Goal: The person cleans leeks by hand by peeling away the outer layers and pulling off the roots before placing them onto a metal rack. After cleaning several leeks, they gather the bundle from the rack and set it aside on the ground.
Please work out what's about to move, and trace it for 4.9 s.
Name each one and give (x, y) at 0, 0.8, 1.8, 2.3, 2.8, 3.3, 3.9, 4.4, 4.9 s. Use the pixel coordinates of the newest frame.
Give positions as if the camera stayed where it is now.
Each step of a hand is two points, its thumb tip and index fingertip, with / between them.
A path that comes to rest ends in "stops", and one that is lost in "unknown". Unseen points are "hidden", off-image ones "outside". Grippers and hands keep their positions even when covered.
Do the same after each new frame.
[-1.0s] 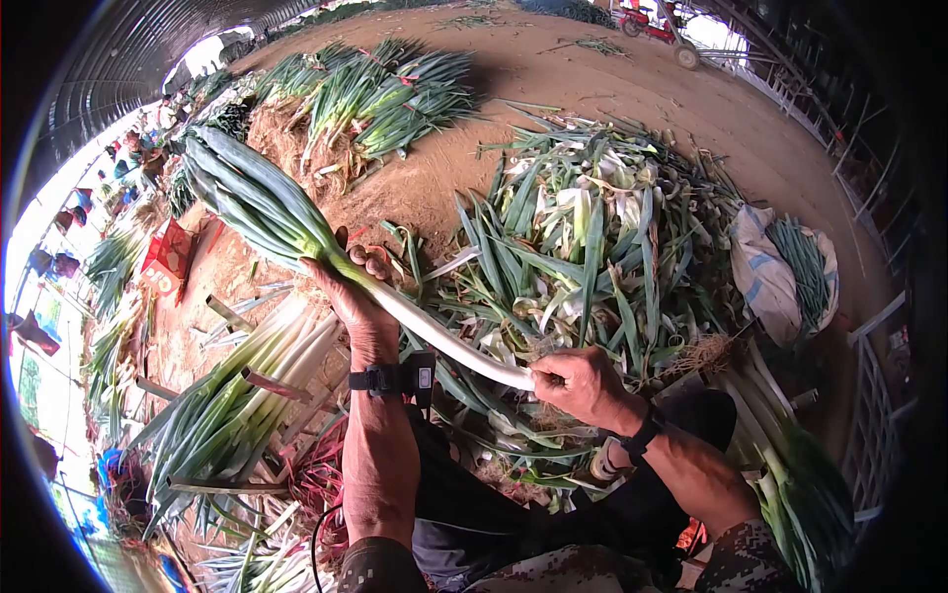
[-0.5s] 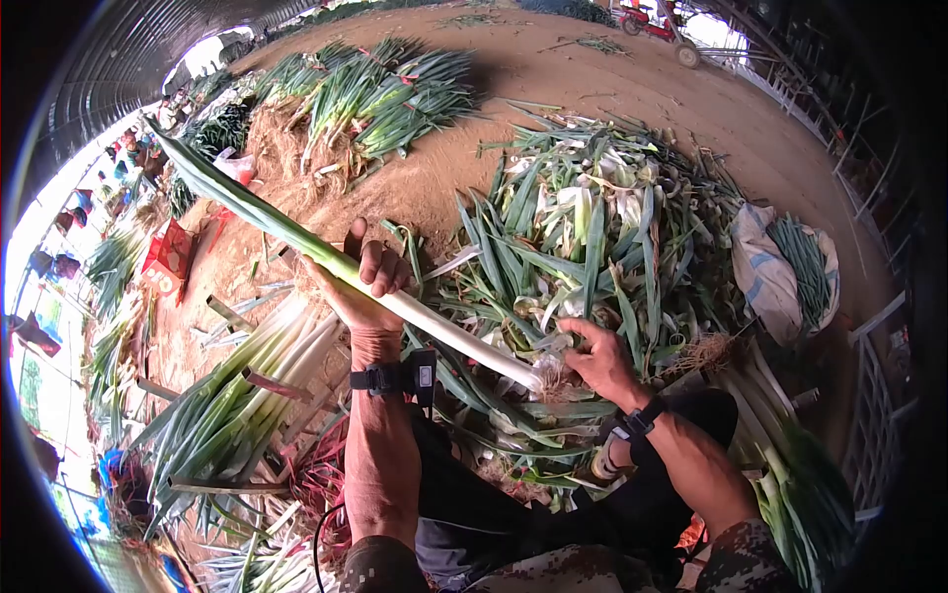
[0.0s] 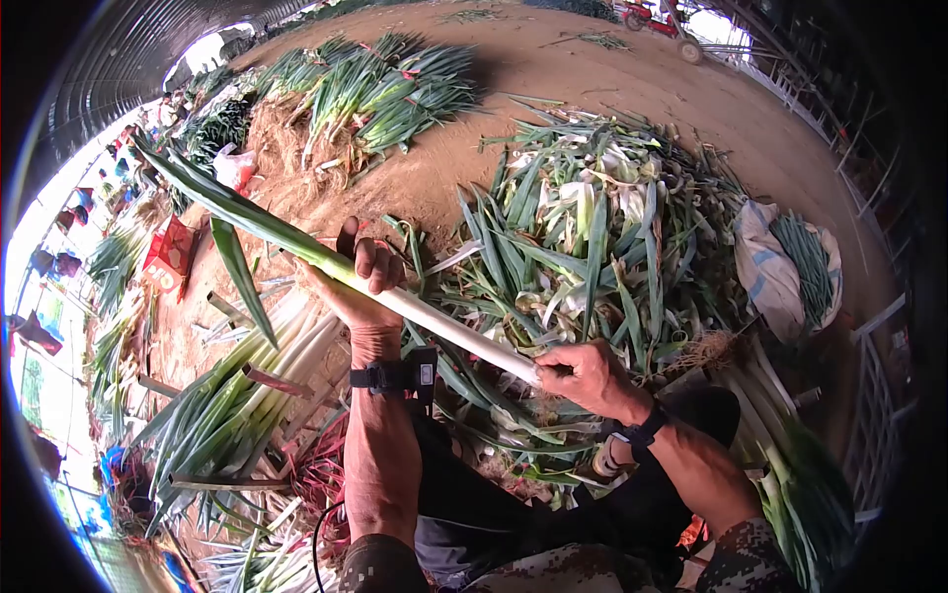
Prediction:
long leek with thick white stalk: (341, 268) (350, 254) (607, 196) (770, 346) (843, 427) (820, 447) (814, 417) hidden hidden
leek with fanned green leaves: hidden hidden hidden hidden hidden hidden hidden (621, 252) (563, 244)
left hand: (296, 259)/(355, 217) (329, 250)/(400, 215) (635, 254)/(629, 273) (720, 376)/(717, 356) (768, 360)/(779, 350) (745, 379)/(748, 379) (715, 313)/(718, 308) (500, 316)/(505, 323) (551, 326)/(550, 331)
right hand: (544, 374)/(541, 363) (517, 392)/(513, 363) (652, 360)/(651, 327) (757, 352)/(757, 350) (835, 441)/(840, 417) (793, 483)/(805, 463) (813, 438)/(818, 427) (692, 274)/(673, 268) (647, 267)/(632, 269)

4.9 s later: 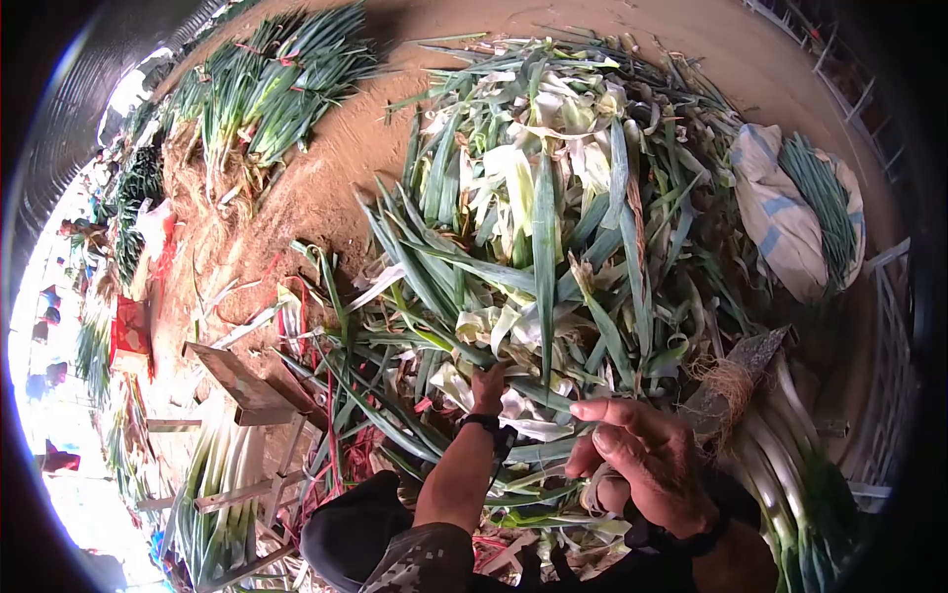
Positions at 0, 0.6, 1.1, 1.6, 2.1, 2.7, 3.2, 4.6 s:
leek with fanned green leaves: (459, 329) (437, 298) (717, 554) (791, 549) hidden hidden hidden (177, 551)
left hand: (503, 359)/(504, 363) (503, 301)/(508, 291) (491, 375)/(508, 363) (570, 415)/(590, 390) (462, 439)/(446, 436) (512, 504)/(508, 441) (240, 419)/(214, 399) (197, 441)/(201, 431)
right hand: (599, 435)/(575, 411) (573, 414)/(553, 391) (634, 311)/(633, 287) (720, 347)/(695, 286) (807, 359)/(794, 299) (589, 495)/(539, 446) (701, 359)/(649, 357) (604, 515)/(621, 490)

